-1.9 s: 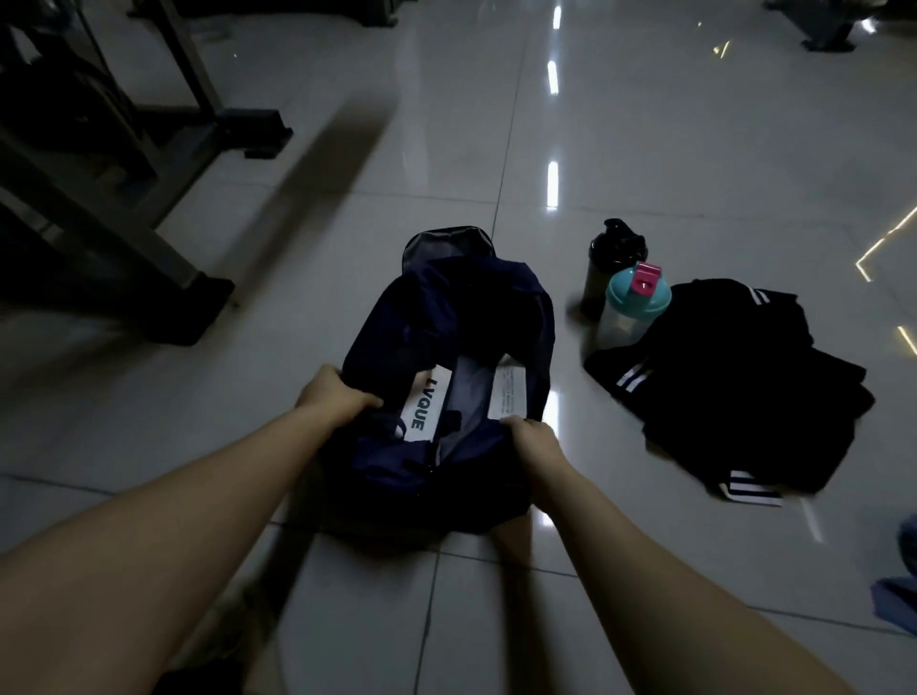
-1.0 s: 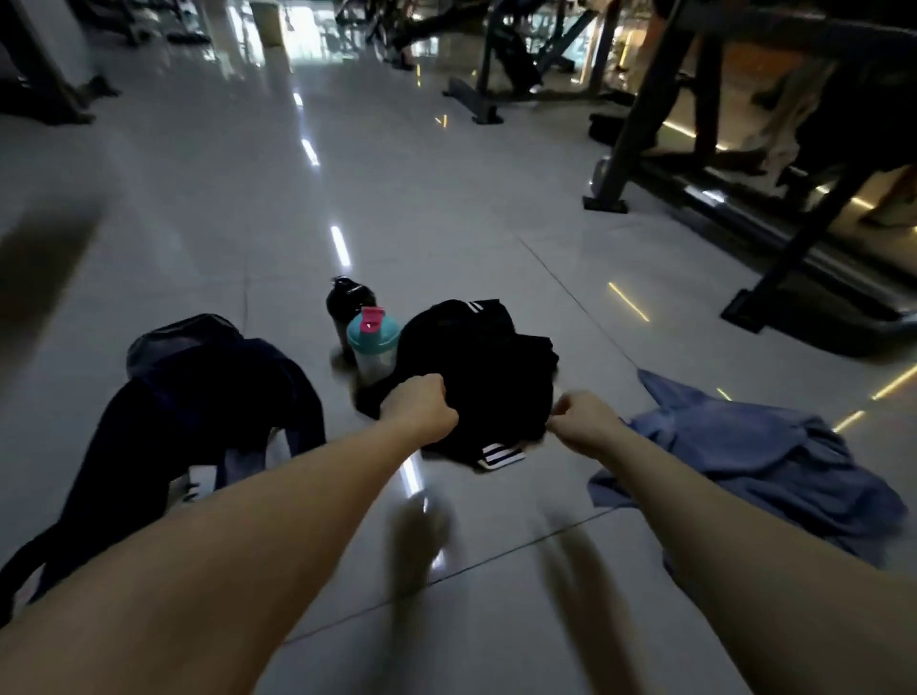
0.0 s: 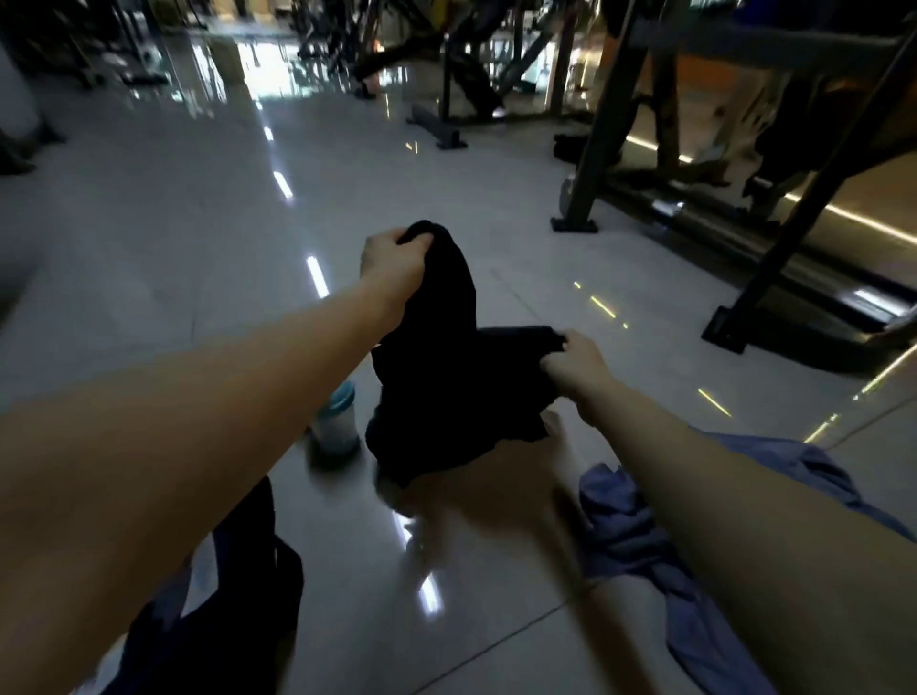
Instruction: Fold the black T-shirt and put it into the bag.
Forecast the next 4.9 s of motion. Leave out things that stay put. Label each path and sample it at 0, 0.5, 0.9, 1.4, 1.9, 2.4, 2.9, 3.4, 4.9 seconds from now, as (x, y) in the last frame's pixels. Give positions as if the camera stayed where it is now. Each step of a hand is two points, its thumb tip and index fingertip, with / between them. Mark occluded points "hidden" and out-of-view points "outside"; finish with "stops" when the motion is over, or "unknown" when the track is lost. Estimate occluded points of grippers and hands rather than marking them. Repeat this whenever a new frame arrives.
black T-shirt with white sleeve stripes: (444, 373) (525, 181) (564, 389) (573, 459) (565, 395) (539, 421) (561, 532) (590, 542) (705, 601)
left hand: (428, 236)/(429, 234) outside (538, 53)/(498, 143) (394, 327)/(399, 315) (434, 235)/(434, 214) (450, 336)/(450, 327) (539, 264)/(561, 255) (546, 271)/(563, 268) (285, 123)/(357, 110)
right hand: (546, 361)/(542, 342) (617, 143)/(611, 143) outside (874, 281)/(873, 311) (826, 263)/(826, 257) (692, 255)/(656, 252) (622, 361)/(580, 277) (648, 285)/(618, 273) unknown

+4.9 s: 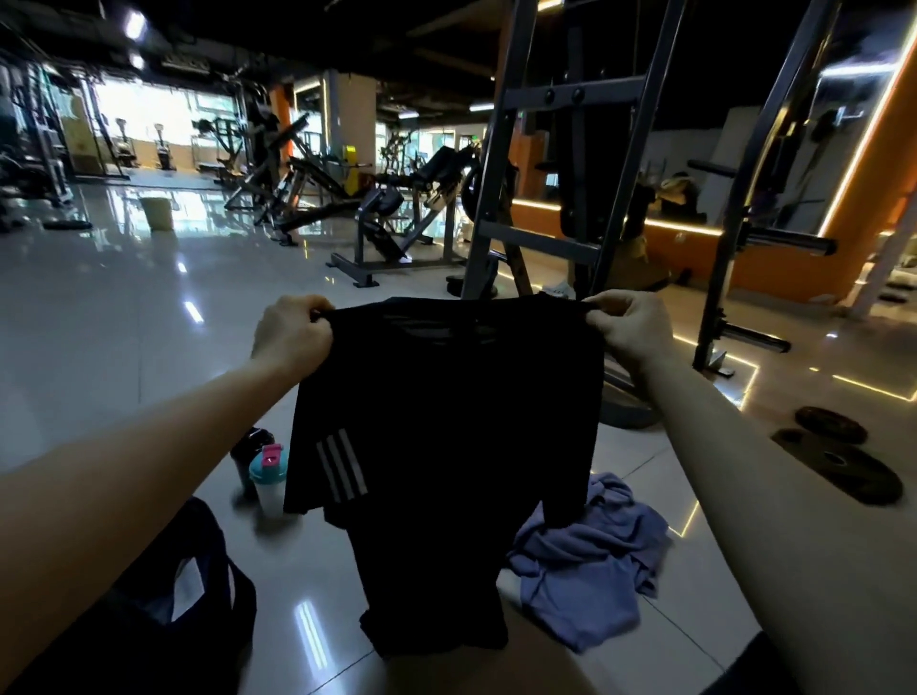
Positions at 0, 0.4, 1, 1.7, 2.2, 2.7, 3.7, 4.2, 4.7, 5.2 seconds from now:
black T-shirt with white sleeve stripes: (444, 444) (459, 436) (427, 586) (423, 650) (425, 649) (423, 643) (411, 639) (394, 666) (396, 652) (407, 646)
left hand: (319, 319)/(338, 314) (224, 247)/(257, 246) (332, 364)/(330, 371) (341, 525)/(355, 518) (395, 521)/(386, 519) (391, 497)/(388, 494) (394, 567)/(383, 537) (286, 578)/(287, 542) (288, 547)/(285, 543) (276, 540)/(282, 529)
right hand: (588, 314)/(577, 303) (705, 241)/(678, 236) (586, 370)/(592, 395) (508, 518)/(509, 521) (487, 523)/(491, 524) (489, 516)/(488, 517) (418, 571)/(424, 541) (401, 595)/(400, 558) (375, 635)/(369, 594) (363, 600)/(357, 578)

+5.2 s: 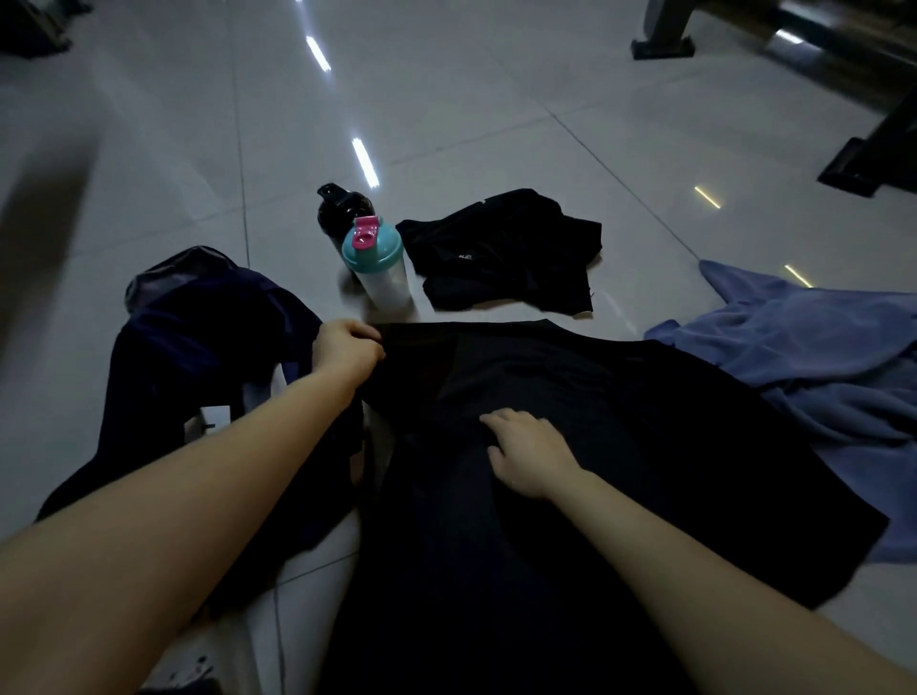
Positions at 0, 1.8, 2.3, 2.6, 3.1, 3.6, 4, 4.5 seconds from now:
black T-shirt with white sleeve stripes: (545, 509) (556, 597) (554, 605) (558, 603) (555, 616) (548, 633) (570, 628) (560, 601)
left hand: (376, 354)/(381, 341) (337, 612)/(323, 604) outside outside outside outside outside (405, 650)/(394, 639)
right hand: (489, 443)/(482, 410) (625, 382)/(597, 378) unknown

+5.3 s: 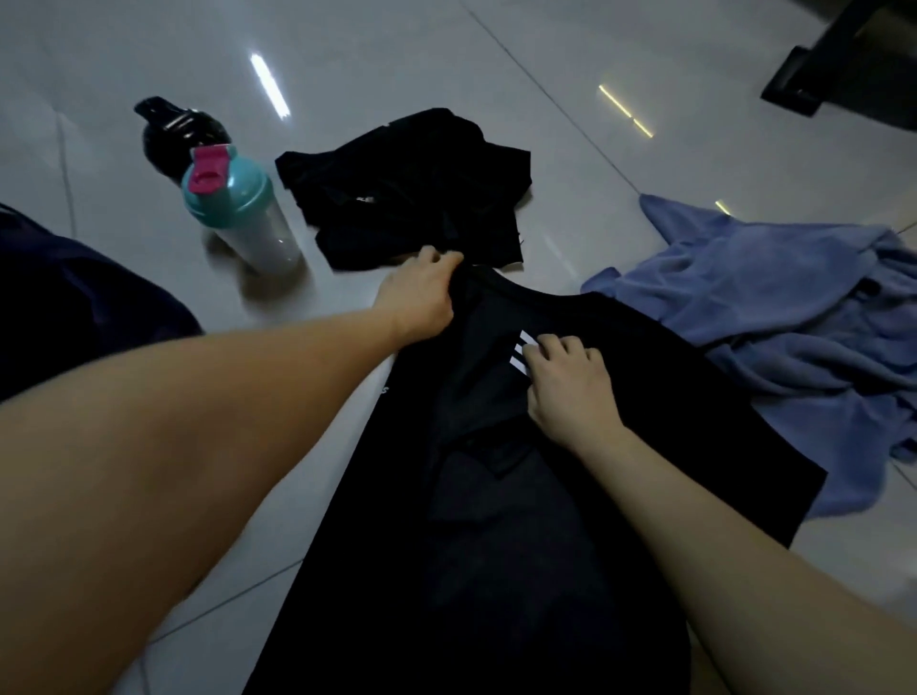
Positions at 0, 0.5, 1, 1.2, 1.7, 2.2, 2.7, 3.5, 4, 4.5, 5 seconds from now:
black T-shirt with white sleeve stripes: (516, 487) (495, 487) (491, 507) (488, 506) (484, 501) (499, 512) (516, 549) (484, 506) (477, 497) (476, 493) (466, 539)
left hand: (444, 294)/(455, 256) (456, 299)/(451, 267) (526, 385)/(505, 318) (522, 399)/(500, 330) (544, 411)/(532, 352) (542, 413)/(529, 352) (647, 345)/(668, 402) (491, 385)/(514, 363) (483, 369)/(481, 377) (487, 352)/(478, 369) (538, 451)/(519, 470)
right hand: (538, 387)/(536, 357) (536, 375)/(529, 339) (757, 417)/(775, 395) (779, 452)/(792, 426) (779, 468)/(787, 438) (818, 459)/(879, 463) (708, 361)/(696, 340) (644, 333)/(626, 316) (656, 299)/(662, 303) (663, 303)/(667, 298) (651, 396)/(655, 390)

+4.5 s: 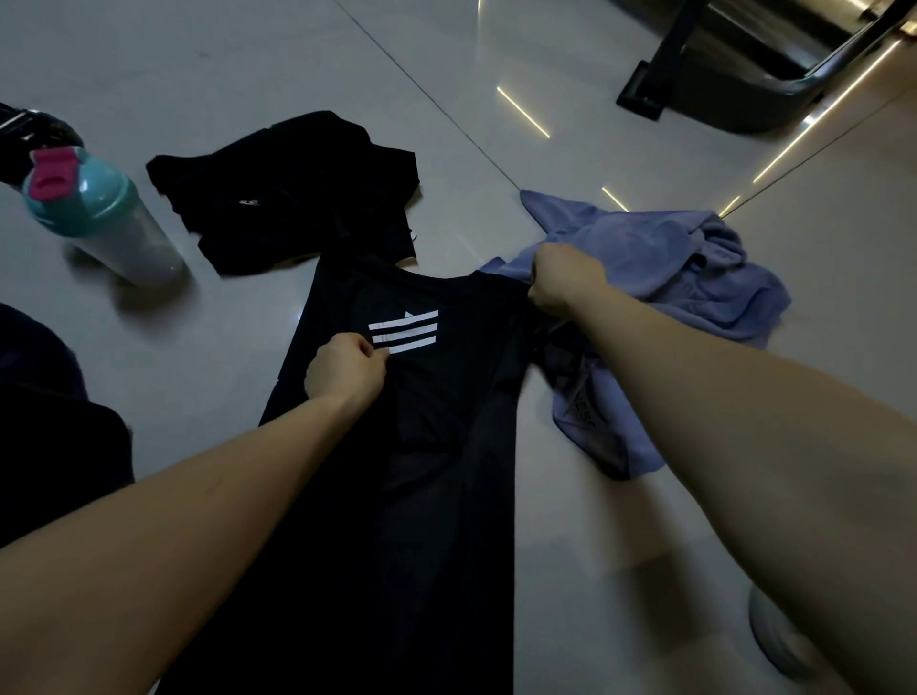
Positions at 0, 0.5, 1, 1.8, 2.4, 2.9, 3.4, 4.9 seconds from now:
black T-shirt with white sleeve stripes: (387, 480) (376, 523) (367, 582) (369, 577) (373, 571) (375, 575) (367, 575) (375, 579)
left hand: (386, 344)/(379, 361) (437, 429)/(421, 450) outside outside outside outside outside outside
right hand: (540, 285)/(543, 280) (533, 367)/(536, 362) (496, 558)/(451, 520) (512, 559)/(486, 555) (484, 549)/(469, 545) (473, 553)/(463, 517) outside/(459, 678) outside

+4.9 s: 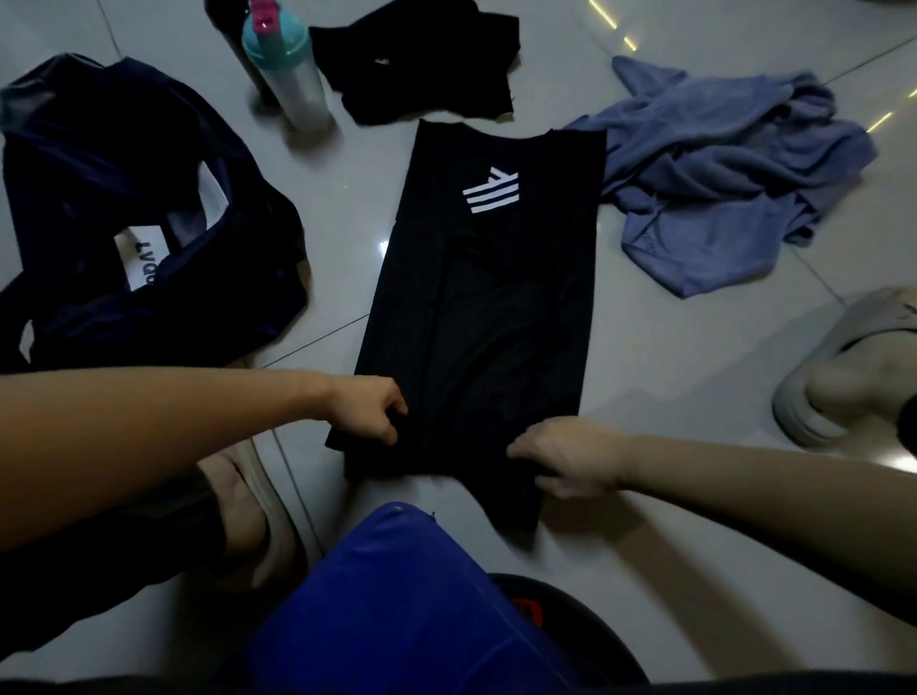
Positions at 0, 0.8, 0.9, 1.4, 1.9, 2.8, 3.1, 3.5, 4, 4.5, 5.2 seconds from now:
black T-shirt with white sleeve stripes: (480, 308) (491, 301) (490, 296) (489, 297) (485, 297) (486, 299) (488, 302) (487, 309) (480, 318) (481, 326) (480, 329)
left hand: (386, 434)/(389, 441) (417, 323)/(419, 322) (430, 303)/(435, 303) (413, 314)/(422, 288) (410, 284)/(401, 297) (380, 390)/(370, 386) (363, 401)/(348, 398) (355, 414)/(347, 419) (362, 415)/(348, 416) (404, 257)/(384, 255) (435, 192)/(435, 176)
right hand: (537, 474)/(519, 466) (600, 379)/(579, 366) (597, 365)/(580, 351) (583, 313)/(576, 315) (593, 301)/(598, 318) (579, 371)/(601, 385) (586, 440)/(604, 439) (593, 438)/(610, 447) (584, 410)/(608, 409) (582, 268)/(602, 269) (559, 198)/(567, 188)

